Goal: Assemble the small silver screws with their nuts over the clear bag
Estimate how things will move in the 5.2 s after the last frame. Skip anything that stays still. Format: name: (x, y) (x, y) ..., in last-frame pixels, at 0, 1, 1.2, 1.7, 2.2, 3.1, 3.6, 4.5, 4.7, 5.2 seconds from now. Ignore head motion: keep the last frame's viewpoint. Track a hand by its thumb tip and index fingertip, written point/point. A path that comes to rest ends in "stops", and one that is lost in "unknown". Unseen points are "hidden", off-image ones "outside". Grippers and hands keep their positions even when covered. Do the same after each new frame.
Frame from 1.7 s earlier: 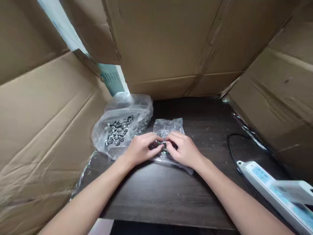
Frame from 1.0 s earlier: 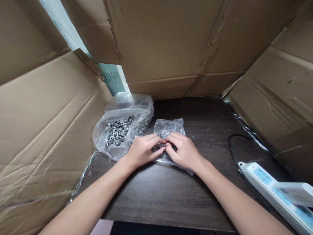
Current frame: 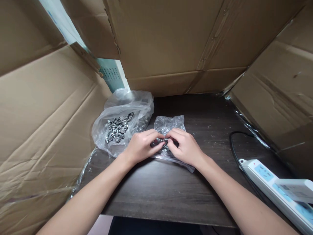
right hand: (169, 139)/(166, 142) (167, 141)/(167, 146) (168, 141)/(168, 145) (169, 140)/(166, 142) (168, 141)/(168, 147) (169, 141)/(167, 145) (168, 142)/(168, 146) (168, 143)/(170, 148) (168, 143)/(170, 147) (170, 142)/(168, 146)

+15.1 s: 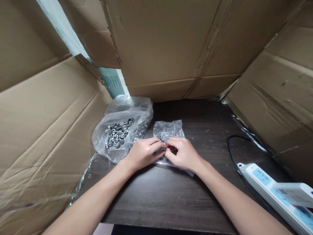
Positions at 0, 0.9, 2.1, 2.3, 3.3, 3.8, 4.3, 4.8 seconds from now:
right hand: (169, 150)/(173, 153) (168, 148)/(172, 153) (169, 147)/(170, 151) (168, 145)/(169, 151) (166, 143)/(167, 149) stops

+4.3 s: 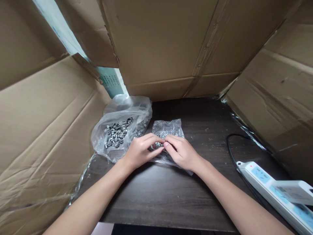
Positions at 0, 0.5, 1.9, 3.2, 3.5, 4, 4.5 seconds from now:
right hand: (165, 142)/(168, 150) (165, 144)/(166, 149) (165, 142)/(165, 147) (164, 142)/(166, 149) (165, 143)/(164, 144) stops

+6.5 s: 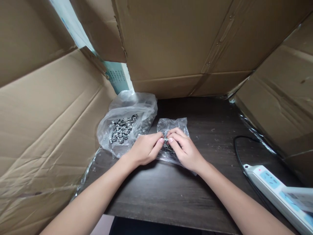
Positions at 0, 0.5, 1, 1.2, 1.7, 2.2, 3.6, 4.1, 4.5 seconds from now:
left hand: (163, 139)/(160, 147) (163, 144)/(161, 147) stops

